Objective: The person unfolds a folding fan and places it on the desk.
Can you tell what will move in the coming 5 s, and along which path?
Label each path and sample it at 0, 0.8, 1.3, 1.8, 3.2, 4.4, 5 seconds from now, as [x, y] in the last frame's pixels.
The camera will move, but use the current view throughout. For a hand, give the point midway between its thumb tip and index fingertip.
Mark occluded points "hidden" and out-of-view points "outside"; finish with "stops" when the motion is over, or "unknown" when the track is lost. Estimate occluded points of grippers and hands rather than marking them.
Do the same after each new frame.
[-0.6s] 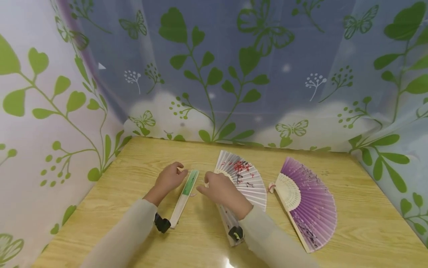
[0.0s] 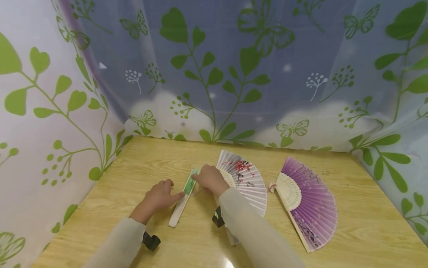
green folding fan: [183, 198] [183, 198] [182, 199] [183, 198] [203, 175] [220, 187] [225, 191]
left hand: [181, 188] [181, 201] [182, 205] [183, 203] [210, 183] [220, 195] [223, 200]
right hand: [198, 179] [189, 184] [189, 184] [190, 183] [202, 158] [225, 173] [228, 180]

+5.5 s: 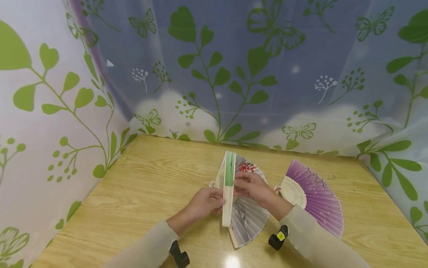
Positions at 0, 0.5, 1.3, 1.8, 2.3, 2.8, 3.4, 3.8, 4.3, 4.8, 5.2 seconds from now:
green folding fan: [228, 188] [227, 178] [226, 167] [223, 164] [218, 159] [213, 155] [209, 152] [203, 149] [199, 148] [196, 147] [191, 151]
left hand: [226, 196] [223, 190] [218, 184] [214, 178] [206, 173] [199, 170] [193, 166] [188, 162] [180, 157] [172, 151] [165, 147]
right hand: [232, 179] [234, 175] [242, 172] [243, 167] [237, 173] [236, 173] [233, 176] [228, 179] [219, 182] [208, 185] [190, 189]

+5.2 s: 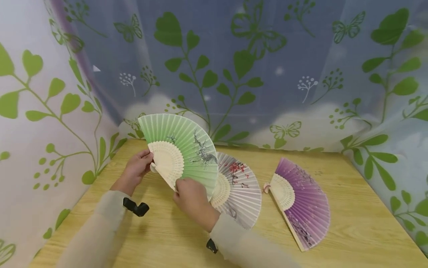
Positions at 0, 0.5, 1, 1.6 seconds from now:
green folding fan: [182, 153] [174, 174] [171, 188] [169, 190]
left hand: [155, 150] [152, 159] [153, 171] [152, 175]
right hand: [181, 191] [161, 205] [155, 213] [151, 214]

